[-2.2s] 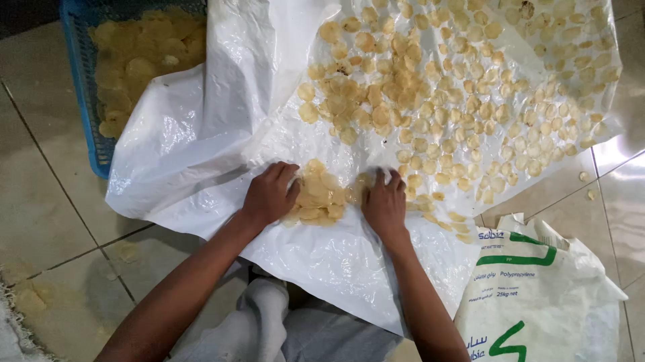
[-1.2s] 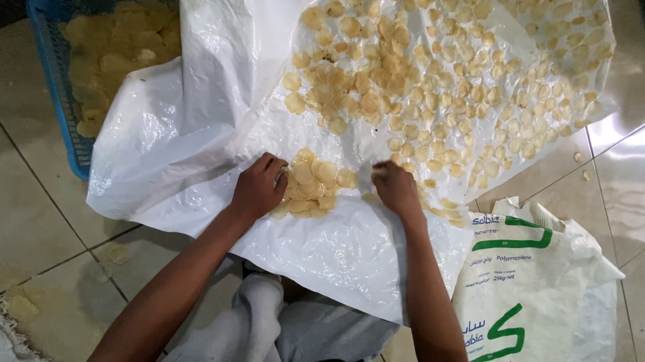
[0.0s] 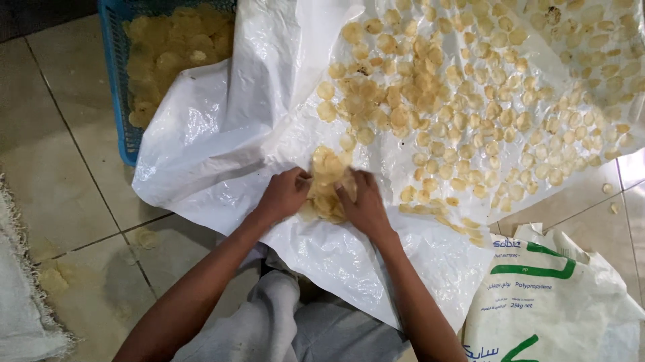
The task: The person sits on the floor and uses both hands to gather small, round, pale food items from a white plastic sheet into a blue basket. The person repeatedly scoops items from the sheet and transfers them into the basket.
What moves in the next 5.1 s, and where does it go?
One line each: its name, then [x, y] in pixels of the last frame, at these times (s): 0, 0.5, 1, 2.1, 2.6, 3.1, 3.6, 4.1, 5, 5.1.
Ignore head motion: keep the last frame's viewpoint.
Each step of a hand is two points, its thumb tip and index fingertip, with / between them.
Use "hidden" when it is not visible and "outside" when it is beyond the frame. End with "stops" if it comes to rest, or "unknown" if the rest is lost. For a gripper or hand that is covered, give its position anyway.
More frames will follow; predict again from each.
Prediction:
white plastic sheet: [338, 151] [338, 145] [352, 139] [406, 163] [389, 154] [376, 152] [356, 146] [351, 149] [343, 150] [343, 152]
handful of pale round chips: [326, 185] [323, 178] [333, 179] [206, 110] hidden hidden hidden hidden hidden hidden
handful of pale round chips: hidden hidden hidden [347, 190] [325, 192] [348, 189] [344, 179] [352, 179] hidden hidden
left hand: [309, 182]/[311, 178] [279, 147]/[280, 145] [222, 128]/[198, 127] [296, 162]/[288, 137] [243, 124]/[232, 96] [254, 127]/[237, 98] [272, 132]/[222, 91] [290, 156]/[267, 132] [256, 143]/[256, 136] [252, 141]/[252, 134]
right hand: [335, 187]/[349, 168] [295, 201]/[310, 161] [323, 182]/[330, 169] [260, 155]/[256, 146] [286, 205]/[300, 167] [341, 185]/[342, 173] [333, 194]/[351, 168] [345, 185]/[352, 170] [348, 121]/[340, 114] [328, 137]/[332, 116]

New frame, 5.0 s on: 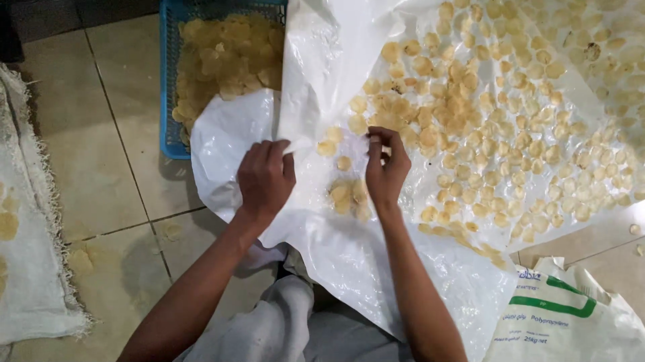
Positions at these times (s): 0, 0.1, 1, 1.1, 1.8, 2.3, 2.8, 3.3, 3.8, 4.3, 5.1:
handful of pale round chips: [348, 195] [348, 195] [351, 198] [354, 196] [357, 211] [330, 147] [239, 82] hidden hidden hidden hidden
few pale round chips: hidden hidden hidden hidden hidden [357, 213] [357, 213] [353, 206] [355, 205] [266, 95] hidden
left hand: [287, 151]/[288, 144] [284, 148]/[285, 142] [292, 158]/[291, 154] [294, 158]/[291, 154] [293, 157]/[292, 156] [315, 176]/[315, 174] [302, 169]/[304, 167] [304, 166]/[304, 166] [299, 162]/[299, 162] [301, 163]/[301, 161] [354, 156]/[348, 130]
right hand: [378, 137]/[371, 130] [355, 151]/[362, 130] [355, 195]/[350, 188] [359, 192]/[357, 182] [357, 219]/[352, 206] [324, 149]/[325, 140] [347, 150]/[346, 144] [335, 209]/[347, 191] [346, 216]/[349, 209] [280, 96]/[281, 79] [499, 288]/[513, 295]

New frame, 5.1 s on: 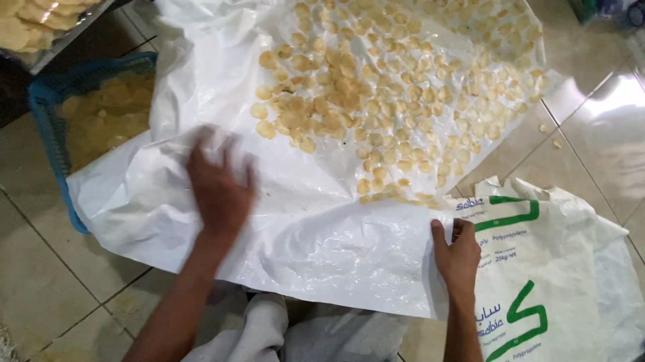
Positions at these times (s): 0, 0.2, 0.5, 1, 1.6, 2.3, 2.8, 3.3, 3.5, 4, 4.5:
white plastic sheet: [282, 161] [275, 154] [271, 148] [267, 156] [265, 159] [268, 159] [271, 143] [289, 156] [285, 167] [281, 146] [280, 139]
small pile of pale round chips: [388, 191] [388, 191] [388, 191] [395, 209] [381, 200] [372, 191] [372, 189] [364, 199] [359, 198] [366, 194] [355, 192]
left hand: [251, 158]/[233, 138] [359, 218]/[357, 189] [397, 303]/[417, 271] [377, 322]/[403, 293] [374, 317]/[402, 290] [376, 314]/[403, 289] [380, 319]/[407, 296] [383, 330]/[409, 305] [381, 327]/[407, 303] [386, 294]/[404, 295] [382, 293]/[403, 293]
right hand: [436, 222]/[454, 223] [409, 242]/[409, 232] [398, 275]/[398, 267] [404, 250]/[411, 245] [411, 207]/[422, 201] [379, 221]/[378, 212] [379, 208]/[373, 202] [365, 197]/[372, 191] [355, 197]/[372, 195] [362, 201]/[383, 182] [347, 205]/[358, 199]

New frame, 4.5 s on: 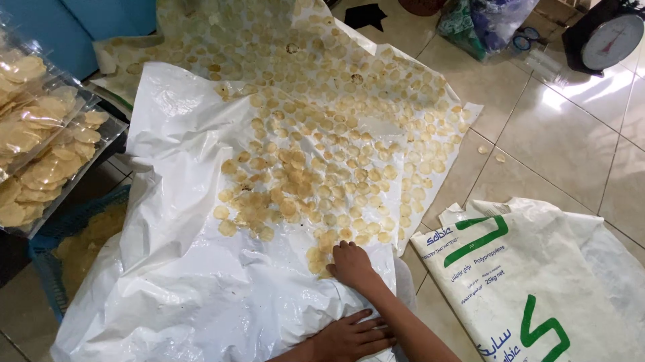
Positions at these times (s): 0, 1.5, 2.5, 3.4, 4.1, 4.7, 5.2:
white plastic sheet: [247, 226] [242, 236] [236, 245] stops
small pile of pale round chips: [326, 253] [314, 249] [304, 250] [296, 256] [284, 261] stops
left hand: [375, 348]/[394, 342] [361, 361]/[375, 328] [360, 356]/[369, 327] [359, 355]/[372, 324] stops
right hand: [329, 266]/[338, 257] [331, 231]/[332, 239] [318, 256]/[313, 243] [307, 256]/[308, 253] [310, 234]/[312, 227] [344, 231]/[347, 227] [331, 231]/[334, 218]

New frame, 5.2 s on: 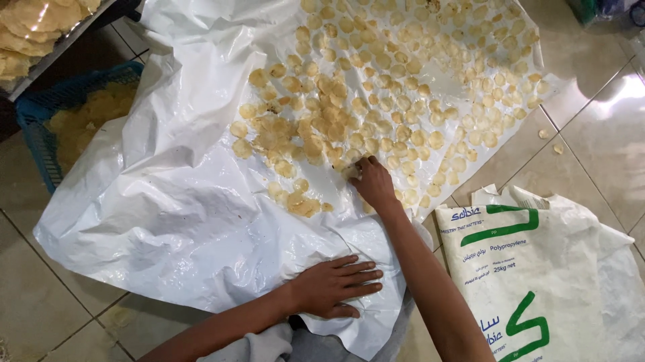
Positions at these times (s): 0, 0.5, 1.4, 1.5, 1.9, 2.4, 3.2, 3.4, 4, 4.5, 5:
right hand: [352, 180]/[359, 167] [350, 181]/[358, 167] [344, 181]/[350, 179] [342, 177]/[345, 165] [338, 175]/[343, 160] [312, 193]/[319, 174] [331, 159]/[332, 147] [330, 158]/[329, 154] [315, 163]/[320, 160] [305, 153]/[313, 136] [327, 130]/[324, 132]

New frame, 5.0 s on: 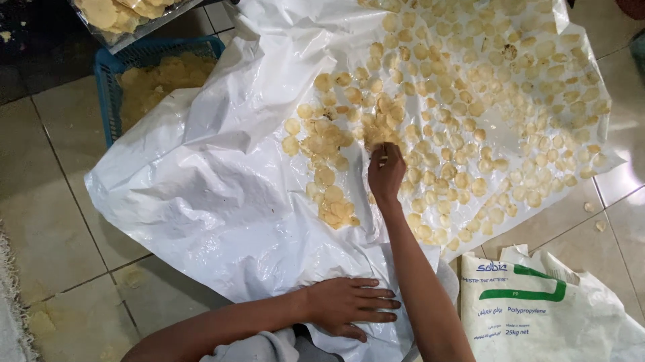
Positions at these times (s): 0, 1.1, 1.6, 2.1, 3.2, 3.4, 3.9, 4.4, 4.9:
small pile of pale round chips: [334, 205] [334, 203] [332, 200] [332, 200] [332, 200] [332, 200] [330, 197] [326, 190] [323, 191]
left hand: [367, 341]/[394, 317] [366, 341]/[393, 318] [364, 341]/[393, 320] [365, 340]/[393, 319] [364, 334]/[393, 314] [363, 334]/[392, 314] [363, 333]/[392, 313] [361, 333]/[388, 318] [309, 276]/[310, 273]
right hand: [381, 149]/[376, 150] [341, 175]/[344, 169] [347, 167]/[345, 166] [347, 154]/[351, 135] [321, 140]/[337, 128] [323, 138]/[332, 128] [322, 164]/[323, 163] [321, 159]/[331, 158] [301, 160]/[321, 151]

